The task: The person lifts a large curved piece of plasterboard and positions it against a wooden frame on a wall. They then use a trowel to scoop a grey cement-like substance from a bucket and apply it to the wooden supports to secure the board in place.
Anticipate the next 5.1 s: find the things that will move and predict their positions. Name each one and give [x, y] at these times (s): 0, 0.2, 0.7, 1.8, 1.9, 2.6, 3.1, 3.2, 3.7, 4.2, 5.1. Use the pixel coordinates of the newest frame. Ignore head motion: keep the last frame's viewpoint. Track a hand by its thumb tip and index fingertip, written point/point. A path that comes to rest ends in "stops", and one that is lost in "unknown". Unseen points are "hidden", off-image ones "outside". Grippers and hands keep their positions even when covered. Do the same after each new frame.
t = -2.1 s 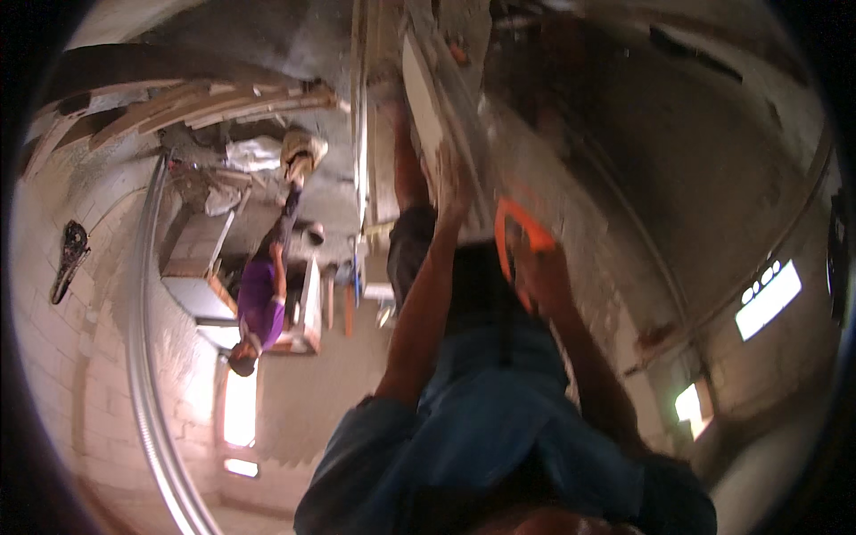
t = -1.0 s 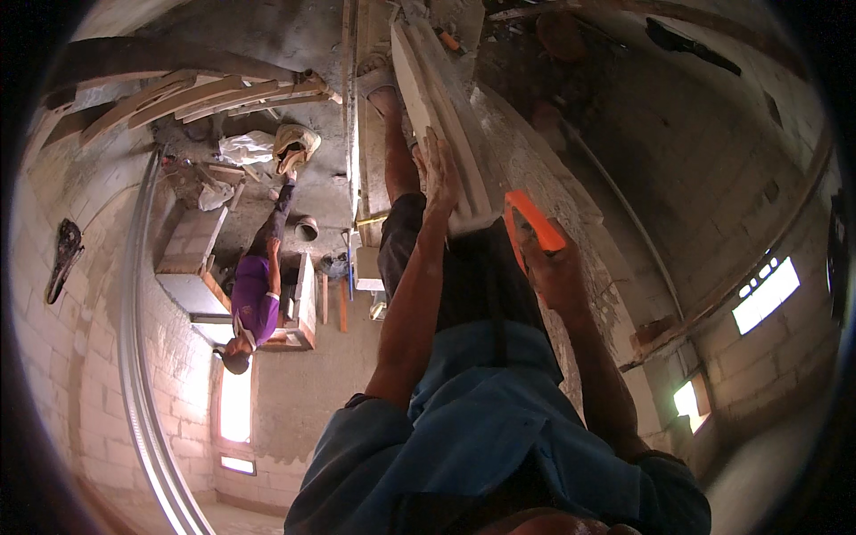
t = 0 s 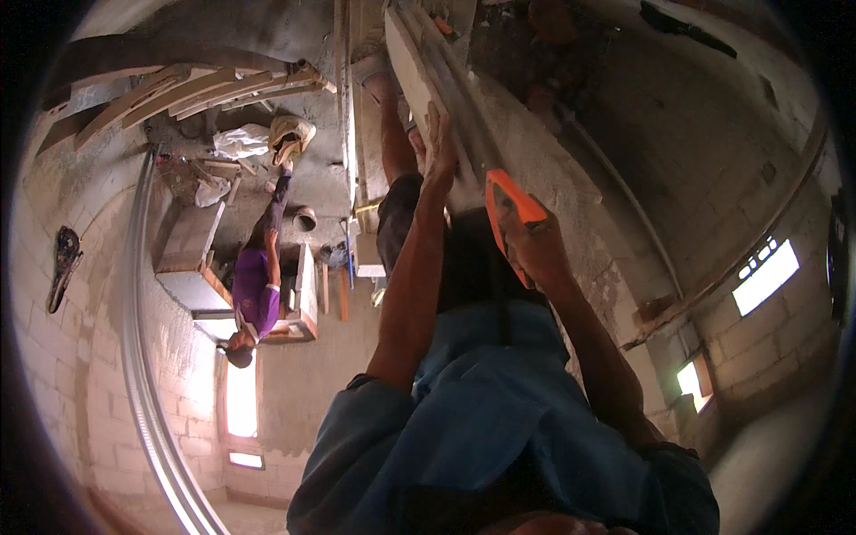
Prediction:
hand saw with orange handle: [503, 191] [542, 243] [525, 243] [510, 209] [520, 196] [550, 193] [539, 204] [551, 234] [555, 209] [513, 147] [529, 65]
left hand: [446, 122]/[427, 109] [447, 122]/[428, 108] [447, 119]/[432, 105] [451, 119]/[435, 105] [450, 119]/[435, 104] [454, 116]/[439, 102] [454, 114]/[438, 100] [456, 111]/[439, 99] [453, 118]/[435, 105] [454, 118]/[442, 101] [426, 125]/[408, 104]
right hand: [511, 225]/[513, 219] [536, 259]/[542, 248] [523, 279]/[534, 265] [510, 245]/[521, 231] [518, 225]/[526, 219] [565, 204]/[576, 237] [549, 228]/[551, 235] [550, 242]/[553, 236] [558, 248]/[556, 245] [514, 151]/[523, 172] [534, 103]/[543, 85]

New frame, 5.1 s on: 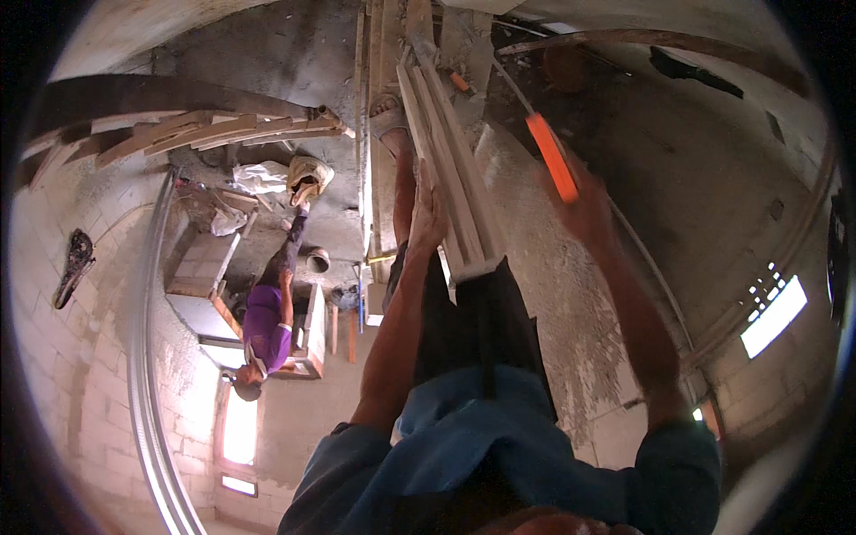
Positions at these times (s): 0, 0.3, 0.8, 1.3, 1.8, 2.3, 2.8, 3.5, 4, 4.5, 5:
large white aerated concrete block: [448, 167] [437, 164] [430, 159] [419, 190] [533, 245] [732, 367] [787, 394] [764, 361] [762, 358] [757, 357] [771, 351]
hand saw with orange handle: [542, 134] [470, 55] [477, 58] stops
left hand: [440, 189]/[424, 166] [412, 198]/[407, 173] [442, 175]/[398, 153] [442, 128]/[415, 131] [500, 192]/[499, 191] [729, 329]/[708, 266] [798, 343]/[801, 307] [763, 318]/[759, 282] [761, 312]/[757, 292] [762, 300]/[759, 286] [786, 287]/[773, 280]
right hand: [545, 174]/[555, 154] [481, 73]/[479, 58] [463, 159]/[461, 153] [447, 189]/[468, 176] [572, 281]/[566, 235] [709, 440]/[762, 398] [749, 449]/[786, 448] [734, 414]/[768, 413] [733, 406]/[767, 407] [724, 410]/[759, 407] [716, 411]/[754, 407]

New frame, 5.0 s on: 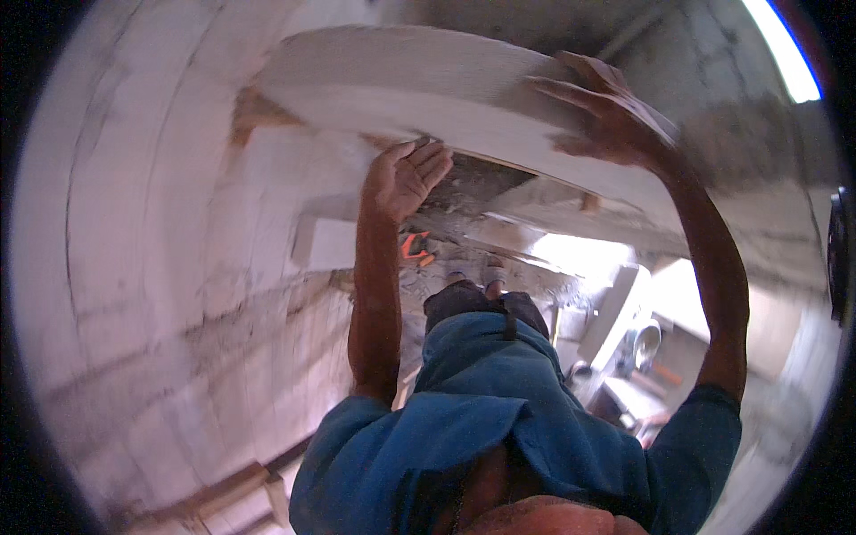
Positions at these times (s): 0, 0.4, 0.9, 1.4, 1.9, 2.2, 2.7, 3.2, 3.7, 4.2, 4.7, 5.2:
large white aerated concrete block: [461, 100] [448, 107] [469, 105] [464, 99] [507, 117] [527, 131] [508, 119] [439, 99] [432, 100] [431, 106] [433, 104] [438, 105]
left hand: [396, 143]/[412, 137] [289, 122]/[296, 111] [320, 114]/[308, 104] [391, 123]/[397, 119] [415, 131]/[428, 123] [433, 137]/[436, 124] [423, 133]/[416, 124] [385, 131]/[395, 115] [376, 130]/[394, 116] [370, 126]/[386, 114] [380, 123]/[399, 114] [385, 140]/[401, 123]
right hand: [566, 146]/[535, 81] [573, 151]/[542, 70] [579, 151]/[568, 70] [572, 131]/[572, 48] [507, 108]/[476, 22] [505, 128]/[465, 25] [529, 125]/[472, 40] [408, 89]/[393, 7] [409, 93]/[383, 20] stops

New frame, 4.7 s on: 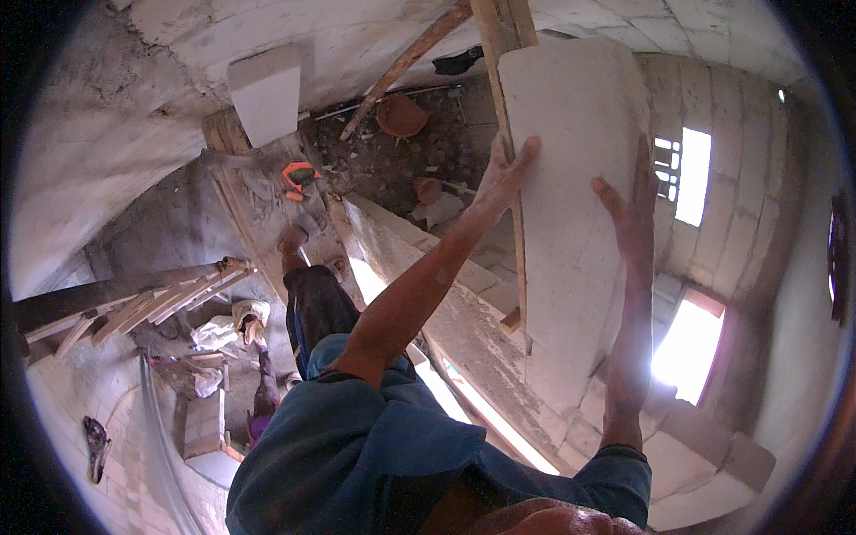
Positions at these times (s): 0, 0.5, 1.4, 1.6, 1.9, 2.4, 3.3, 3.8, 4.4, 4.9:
large white aerated concrete block: [572, 194] [573, 199] [571, 194] [572, 200] [572, 204] [580, 201] [666, 218] [666, 224] [629, 218] [574, 196]
left hand: [534, 142]/[517, 136] [503, 143]/[505, 139] [472, 161]/[475, 164] [440, 186]/[444, 191] [292, 242]/[290, 239] [269, 298]/[270, 304] [285, 340]/[279, 329] [282, 340]/[276, 329] [291, 359]/[284, 346] [270, 335]/[270, 327]
right hand: [592, 183]/[643, 145] [591, 183]/[643, 142] [593, 181]/[643, 143] [594, 184]/[644, 148] [584, 178]/[638, 137] [603, 196]/[654, 163] [704, 240]/[707, 228] [698, 240]/[710, 228] [660, 226]/[697, 218] [600, 192]/[650, 163]

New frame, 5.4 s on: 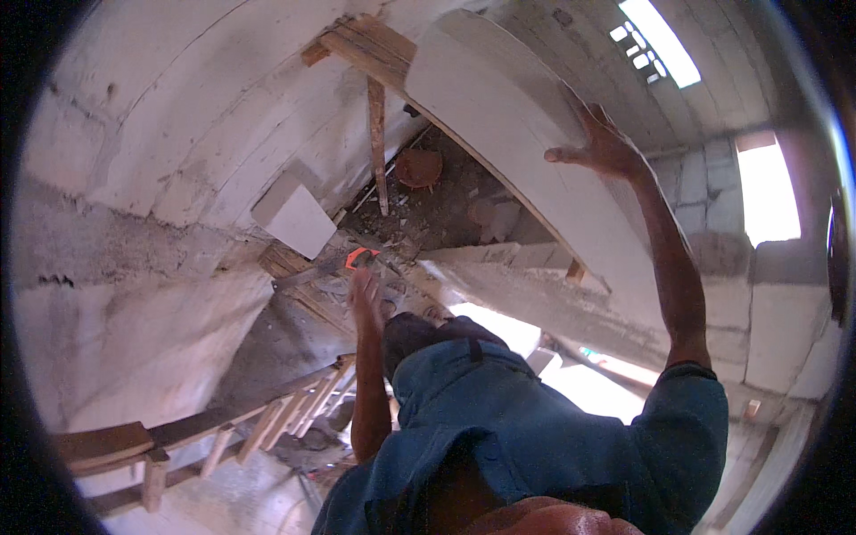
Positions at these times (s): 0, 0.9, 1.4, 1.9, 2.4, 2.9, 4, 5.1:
large white aerated concrete block: [535, 147] [535, 153] [530, 150] [530, 150] [531, 149] [529, 150] [545, 161] [592, 123]
left hand: [362, 281]/[359, 268] [430, 119]/[439, 127] [423, 124]/[451, 129] [432, 115]/[455, 120] [433, 115]/[456, 124] [425, 120]/[451, 129] [464, 131]/[472, 154] [503, 78]/[428, 81]
right hand: [551, 158]/[569, 87] [575, 198]/[602, 130] [571, 199]/[597, 129] [571, 195]/[599, 128] [571, 194]/[599, 130] [573, 198]/[600, 127] [580, 200]/[597, 134] [636, 201]/[669, 123]

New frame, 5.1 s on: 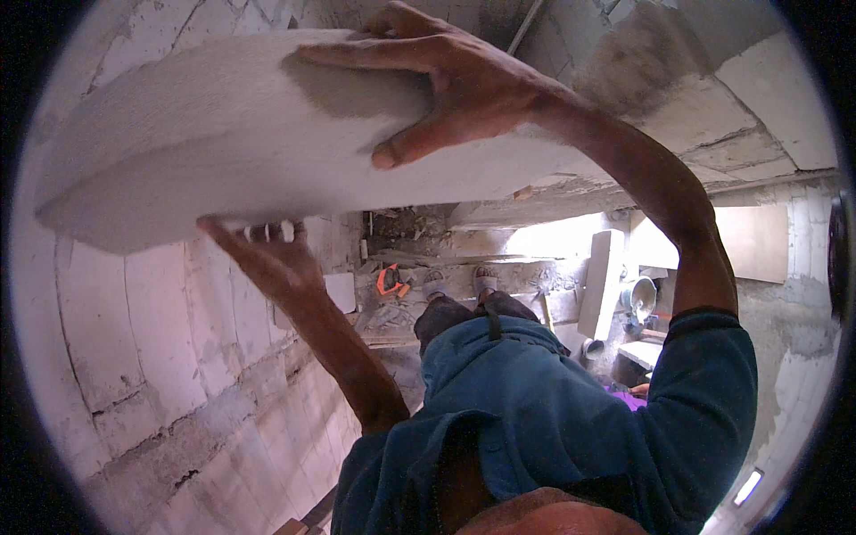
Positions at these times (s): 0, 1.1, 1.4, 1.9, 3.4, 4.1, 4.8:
large white aerated concrete block: [294, 140] [473, 322] [479, 328] [509, 324] [534, 288] [551, 288] [537, 289]
left hand: [203, 228]/[222, 220] [422, 311]/[433, 315] [447, 290]/[451, 304] [494, 282]/[483, 292] [533, 283]/[515, 265] [538, 296]/[537, 277] [522, 316]/[535, 275]
right hand: [387, 165]/[315, 58] [457, 293]/[463, 278] [490, 294]/[484, 295] [536, 299]/[524, 304] [551, 272]/[533, 281] [552, 310]/[548, 313] [620, 321]/[618, 323]

